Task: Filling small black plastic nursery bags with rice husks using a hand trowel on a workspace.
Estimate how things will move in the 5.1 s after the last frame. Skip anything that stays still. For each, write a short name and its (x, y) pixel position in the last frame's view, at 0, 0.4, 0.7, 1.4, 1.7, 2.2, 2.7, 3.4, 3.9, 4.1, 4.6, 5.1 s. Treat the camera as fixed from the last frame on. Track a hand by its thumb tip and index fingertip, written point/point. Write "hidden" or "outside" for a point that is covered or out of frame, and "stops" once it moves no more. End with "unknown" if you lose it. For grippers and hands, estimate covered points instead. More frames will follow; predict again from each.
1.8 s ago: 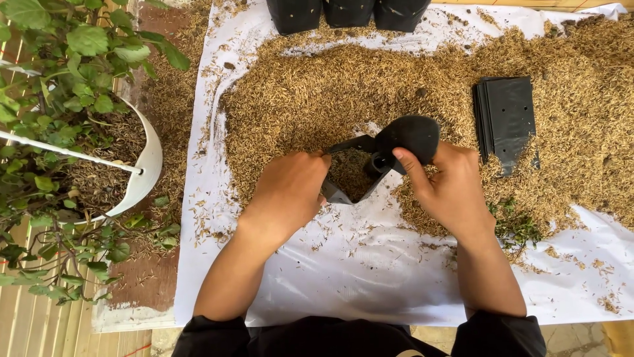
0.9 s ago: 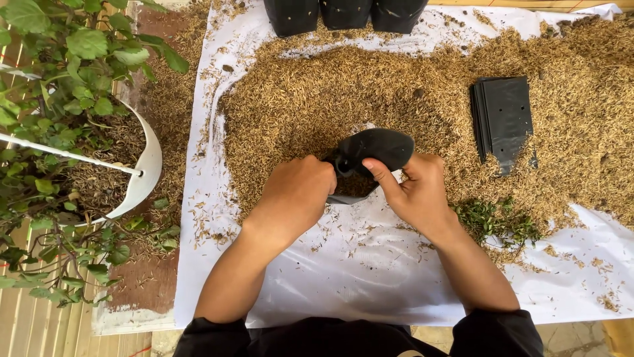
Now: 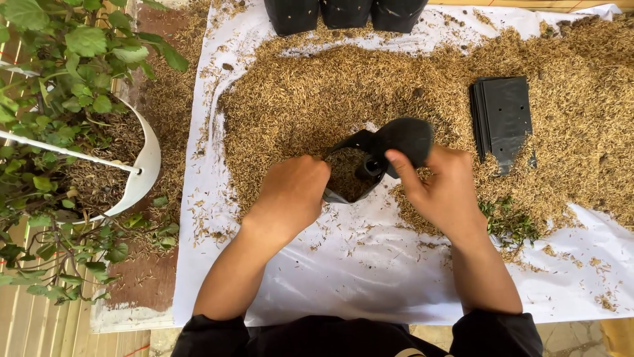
black hand trowel: (398, 147) (377, 144) (368, 149) (399, 146) (403, 149) (402, 153) (374, 159) (366, 150) (369, 152) (371, 148) (401, 137) (375, 152)
open black plastic nursery bag: (351, 171) (350, 177) (349, 178) (358, 169) (354, 158) (353, 163) (351, 171) (347, 180) (347, 180) (348, 177) (350, 171) (349, 172)
left hand: (309, 198)/(315, 190) (315, 203)/(321, 176) (315, 202)/(319, 177) (341, 194)/(345, 181) (368, 200)/(365, 186) (349, 197)/(354, 202) (319, 183)/(321, 203) (319, 181)/(318, 183) (324, 193)/(313, 182) (323, 196)/(311, 184) (327, 203)/(320, 191) (325, 204)/(319, 194)
right hand: (389, 156)/(393, 167) (369, 153)/(372, 160) (362, 157)/(362, 158) (395, 157)/(391, 160) (407, 161)/(400, 164) (403, 165)/(398, 162) (370, 172)/(364, 161) (363, 159)/(361, 149) (365, 165)/(365, 159) (369, 156)/(367, 152) (402, 145)/(403, 151) (370, 162)/(374, 168)

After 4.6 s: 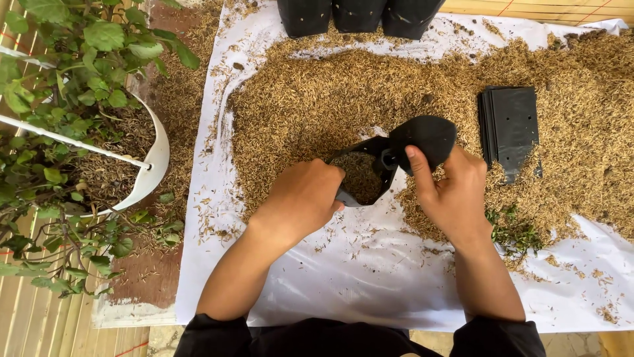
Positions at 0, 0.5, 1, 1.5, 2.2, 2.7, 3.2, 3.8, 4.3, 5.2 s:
black hand trowel: (413, 142) (387, 156) (384, 148) (397, 143) (404, 153) (412, 153) (413, 147) (400, 151) (403, 144) (506, 102)
left hand: (335, 205)/(328, 192) (333, 206)/(327, 195) (334, 209)/(330, 175) (335, 209)/(336, 171) (328, 209)/(328, 182) (329, 209)/(324, 192) stops
right hand: (414, 150)/(415, 156) (382, 166)/(385, 172) (380, 158)/(380, 156) (397, 151)/(393, 148) (397, 160)/(397, 173) (398, 155)/(399, 174) (406, 150)/(410, 178) (385, 156)/(391, 175) (397, 150)/(395, 161) (477, 125)/(483, 109)

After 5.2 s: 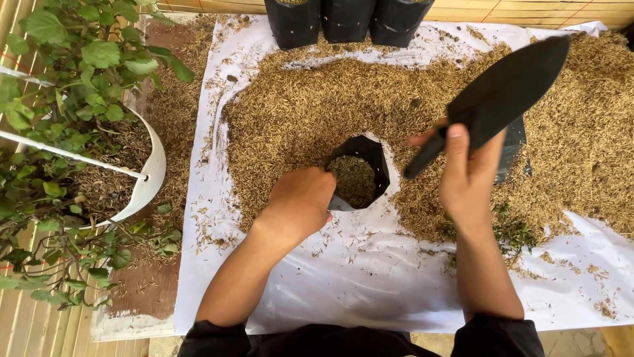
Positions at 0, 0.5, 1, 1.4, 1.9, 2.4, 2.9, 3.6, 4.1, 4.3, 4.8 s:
black hand trowel: (483, 103) (435, 171) (375, 133) (364, 136) (407, 135) (485, 103) (375, 169) (381, 163) (384, 158) (379, 153) (397, 149)
left hand: (323, 217)/(321, 195) (322, 214)/(318, 204) (324, 219)/(323, 196) (325, 220)/(323, 200) (324, 215)/(313, 197) (317, 209)/(314, 208) (332, 203)/(327, 211) (323, 207)/(321, 201) (322, 206)/(319, 200) (321, 210)/(317, 200) (326, 207)/(332, 173)
right hand: (458, 126)/(463, 111) (448, 188)/(448, 174) (397, 153)/(395, 139) (386, 151)/(379, 138) (427, 153)/(432, 130) (435, 150)/(448, 129) (364, 212)/(356, 184) (368, 181)/(364, 168) (369, 173)/(370, 164) (366, 165)/(369, 155) (385, 165)/(388, 156)

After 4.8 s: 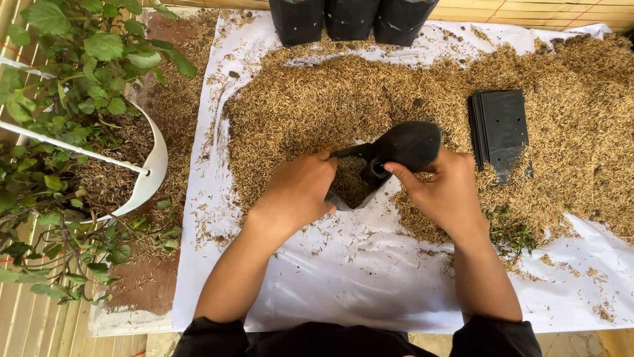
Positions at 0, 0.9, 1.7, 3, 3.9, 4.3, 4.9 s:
black hand trowel: (400, 149) (369, 159) (404, 145) (396, 149) (377, 154) (407, 139) (391, 156)
left hand: (327, 206)/(334, 171) (325, 210)/(325, 181) (321, 209)/(324, 184) (313, 198)/(315, 190) (317, 210)/(314, 194) (320, 210)/(316, 196) (323, 206)/(323, 187)
right hand: (388, 164)/(391, 156) (361, 169)/(357, 154) (392, 153)/(391, 146) (385, 164)/(381, 155) (361, 161)/(361, 156) (394, 148)/(395, 150) (386, 172)/(383, 161)

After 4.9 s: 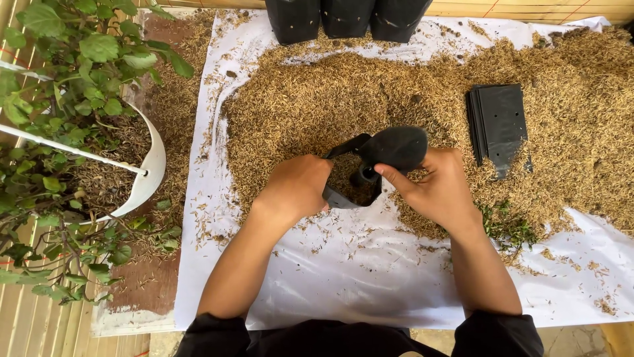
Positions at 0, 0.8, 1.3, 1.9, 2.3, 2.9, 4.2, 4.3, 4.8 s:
black hand trowel: (388, 152) (397, 145) (392, 141) (382, 146) (396, 146) (370, 151) (436, 170) (427, 176) (431, 177)
left hand: (321, 203)/(321, 184) (320, 204)/(317, 188) (323, 205)/(325, 180) (322, 204)/(321, 182) (328, 195)/(329, 184) (322, 192)/(325, 174) (320, 206)/(318, 201) (322, 208)/(322, 198) (322, 206)/(322, 196)
right hand: (383, 168)/(380, 157) (389, 158)/(384, 154) (379, 150)/(378, 144) (370, 154)/(365, 152) (383, 158)/(387, 168) (357, 161)/(353, 153) (452, 197)/(453, 189) (448, 199)/(435, 179) (447, 185)/(459, 180)

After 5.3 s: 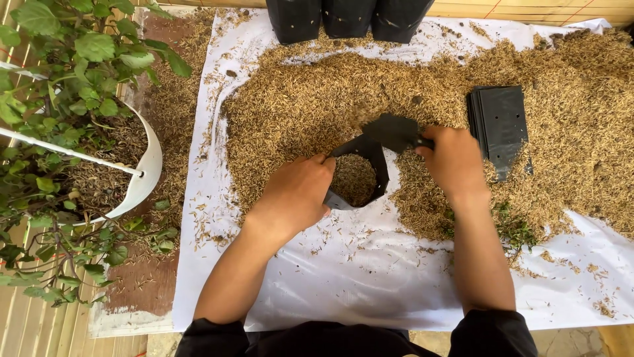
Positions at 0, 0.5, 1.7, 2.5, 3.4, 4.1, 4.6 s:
black hand trowel: (398, 133) (367, 127) (375, 128) (401, 126) (398, 168) (411, 154) (411, 157)
left hand: (320, 208)/(328, 175) (321, 208)/(328, 176) (323, 209)/(324, 186) (321, 209)/(323, 185) (322, 212)/(316, 198) (321, 215)/(315, 198) (322, 209)/(330, 172)
right hand: (421, 152)/(421, 139) (396, 149)/(388, 136) (398, 149)/(396, 138) (426, 143)/(434, 124) (386, 191)/(377, 171) (387, 153)/(393, 158) (386, 161)/(388, 161)

